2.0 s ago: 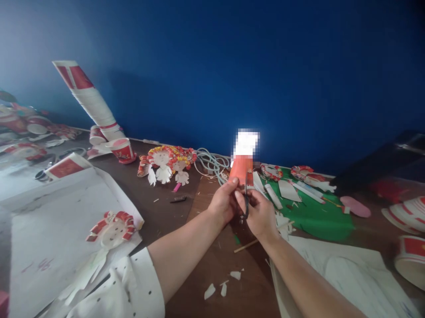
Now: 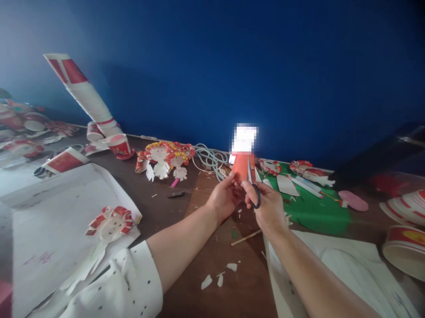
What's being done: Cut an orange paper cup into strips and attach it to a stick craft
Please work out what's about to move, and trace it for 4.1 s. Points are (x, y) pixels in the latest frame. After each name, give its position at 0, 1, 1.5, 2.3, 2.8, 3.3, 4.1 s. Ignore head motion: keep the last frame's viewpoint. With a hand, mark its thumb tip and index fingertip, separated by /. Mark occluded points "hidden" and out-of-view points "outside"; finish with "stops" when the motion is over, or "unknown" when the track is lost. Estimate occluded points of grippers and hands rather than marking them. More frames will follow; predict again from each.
orange paper cup: (243, 168) (232, 163) (234, 163) (235, 164) (239, 167) (241, 167) hidden
black-handled scissors: (254, 186) (239, 196) (238, 196) (238, 195) (242, 192) (243, 190) (249, 188)
right hand: (244, 182)/(245, 193) (230, 195)/(231, 187) (232, 196)/(232, 192) (232, 195)/(232, 193) (233, 192)/(235, 189) (235, 191)/(236, 192) (240, 185)/(240, 192)

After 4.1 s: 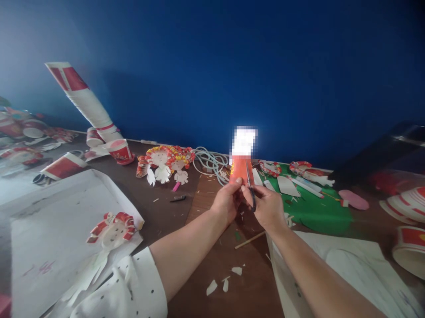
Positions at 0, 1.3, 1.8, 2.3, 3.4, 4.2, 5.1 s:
orange paper cup: hidden (238, 169) (239, 168) (236, 166) (227, 162) (227, 163) (235, 167)
black-handled scissors: (251, 190) (258, 191) (260, 188) (249, 192) (236, 207) (236, 206) (241, 199)
right hand: (242, 187)/(241, 194) (247, 184)/(247, 192) (249, 183)/(250, 191) (237, 191)/(238, 193) (226, 207)/(229, 208) (227, 206)/(230, 208) (233, 199)/(233, 198)

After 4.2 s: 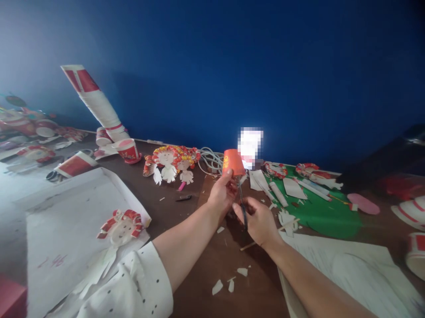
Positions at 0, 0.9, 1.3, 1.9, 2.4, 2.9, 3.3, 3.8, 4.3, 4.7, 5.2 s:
orange paper cup: (233, 163) (241, 168) (245, 170) (245, 171) (245, 171) (244, 171) (245, 171) (244, 171) (245, 172) (245, 171) (239, 168)
black-handled scissors: (242, 207) (247, 200) (250, 195) (254, 191) (256, 189) (260, 189) (262, 191) (260, 190) (264, 192) (259, 192) (243, 205)
left hand: (231, 170)/(230, 174) (239, 177)/(239, 184) (244, 179)/(244, 184) (245, 179)/(244, 186) (247, 179)/(245, 186) (246, 180)/(245, 185) (240, 176)/(242, 182) (238, 178)/(238, 182) (239, 177)/(238, 181) (238, 176)/(237, 182) (233, 172)/(231, 183)
right hand: (233, 206)/(236, 209) (239, 200)/(239, 199) (241, 195)/(241, 196) (243, 187)/(247, 191) (246, 185)/(247, 196) (250, 185)/(251, 196) (252, 186)/(253, 198) (250, 184)/(252, 196) (255, 184)/(254, 192) (249, 187)/(249, 195) (233, 204)/(235, 203)

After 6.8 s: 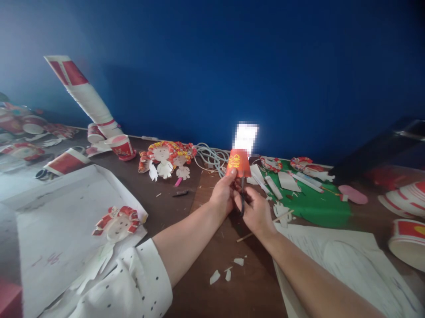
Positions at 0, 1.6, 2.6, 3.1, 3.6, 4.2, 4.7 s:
black-handled scissors: (242, 194) (253, 185) (254, 183) (255, 183) (252, 185) (255, 184) (257, 185)
right hand: (235, 195)/(236, 197) (243, 180)/(243, 190) (245, 177)/(253, 183) (244, 180)/(247, 187) (242, 184)/(245, 188) (246, 181)/(248, 189) (249, 180)/(249, 188)

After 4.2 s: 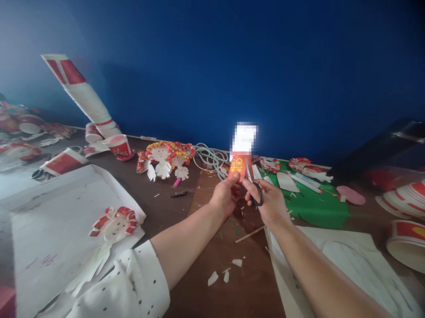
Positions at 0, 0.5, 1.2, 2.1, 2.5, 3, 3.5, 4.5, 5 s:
black-handled scissors: (254, 185) (256, 185) (250, 187) (239, 195) (239, 195) (240, 195) (240, 194) (244, 191) (245, 189)
right hand: (245, 181)/(247, 190) (247, 180)/(247, 189) (239, 186)/(240, 189) (233, 198)/(233, 195) (234, 198)/(232, 194) (234, 197)/(233, 195) (234, 195)/(234, 197) (237, 193)/(236, 194) (236, 189)/(239, 195)

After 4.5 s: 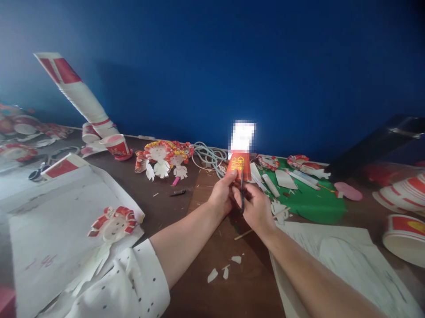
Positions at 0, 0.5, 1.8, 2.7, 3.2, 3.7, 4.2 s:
orange paper cup: (238, 166) (239, 166) (239, 166) (239, 166) (239, 166) (238, 166) (231, 161)
black-handled scissors: (242, 189) (243, 187) (248, 183) (253, 184) (253, 184) (250, 185) (236, 196)
right hand: (235, 191)/(235, 192) (235, 187)/(238, 193) (241, 179)/(240, 191) (245, 176)/(243, 185) (246, 179)/(243, 188) (240, 182)/(241, 190) (227, 200)/(229, 198)

